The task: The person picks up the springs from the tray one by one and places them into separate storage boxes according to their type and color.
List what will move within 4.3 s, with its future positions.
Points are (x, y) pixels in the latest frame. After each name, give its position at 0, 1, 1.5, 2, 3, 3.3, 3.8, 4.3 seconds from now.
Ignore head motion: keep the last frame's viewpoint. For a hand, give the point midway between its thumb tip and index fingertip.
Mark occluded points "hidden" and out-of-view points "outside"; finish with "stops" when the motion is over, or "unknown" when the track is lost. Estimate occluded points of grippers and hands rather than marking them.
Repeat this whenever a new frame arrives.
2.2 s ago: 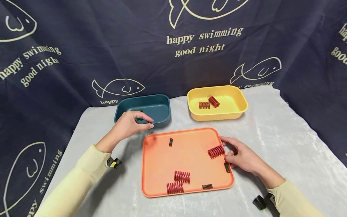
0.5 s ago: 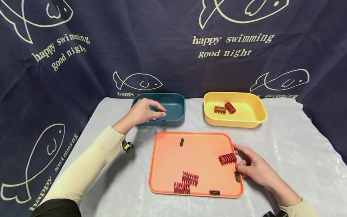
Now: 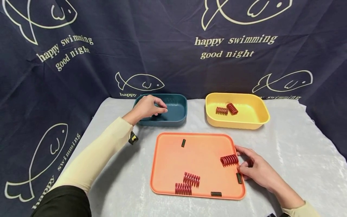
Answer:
small green spring: (165, 109) (169, 110) (170, 111) (176, 107) stops
small green spring: (183, 143) (183, 143) (183, 143) (183, 143) (183, 143) (184, 142) (184, 141) (180, 124)
left hand: (170, 111) (172, 110) (172, 109) (176, 103) (189, 138) (190, 145) (190, 145) (185, 127)

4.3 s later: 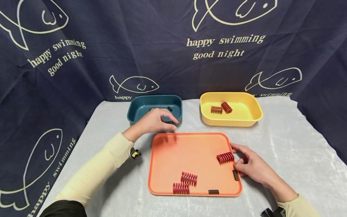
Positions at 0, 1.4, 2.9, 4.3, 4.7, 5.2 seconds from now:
small green spring: (175, 125) (164, 105) (163, 111) stops
left hand: (180, 127) (167, 106) (168, 104) (153, 143) (155, 154) (156, 156)
right hand: (235, 155) (236, 155) (236, 156) (236, 155) (235, 156) (238, 148)

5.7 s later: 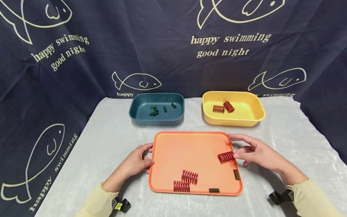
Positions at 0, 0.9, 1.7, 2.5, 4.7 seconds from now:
large red spring: (226, 157) (226, 157) (225, 154) (227, 134) hidden
right hand: (236, 147) (228, 157) (225, 156) (228, 136) unknown

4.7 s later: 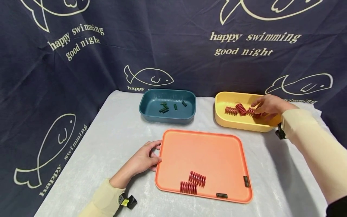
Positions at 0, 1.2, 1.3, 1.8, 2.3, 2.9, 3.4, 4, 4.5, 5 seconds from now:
large red spring: (197, 178) (197, 178) (197, 178) (197, 178) (197, 178) (197, 178) (200, 178) (209, 172) (215, 162) (218, 155)

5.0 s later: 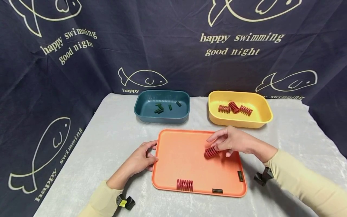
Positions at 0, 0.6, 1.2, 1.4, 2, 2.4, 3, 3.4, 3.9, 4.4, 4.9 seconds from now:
large red spring: (212, 152) (224, 117) (237, 106) (237, 109) (235, 115) (235, 116) (238, 119) stops
right hand: (215, 147) (226, 113) (237, 101) (238, 105) (237, 111) (239, 113) (241, 111) (235, 107) (220, 121) (199, 154) (189, 177)

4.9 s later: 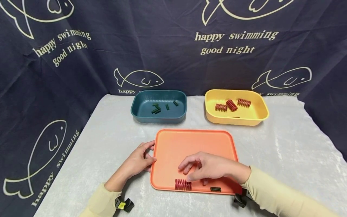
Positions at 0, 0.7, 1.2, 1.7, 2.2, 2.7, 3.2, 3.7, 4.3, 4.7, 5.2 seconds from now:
large red spring: (183, 184) (183, 184) (184, 181) (191, 152) (204, 126) (214, 113) (229, 102) (242, 101) (243, 105) stops
right hand: (186, 177) (184, 188) (186, 182) (193, 153) (206, 127) (217, 113) (232, 101) (244, 100) (245, 105) (245, 108) (246, 108)

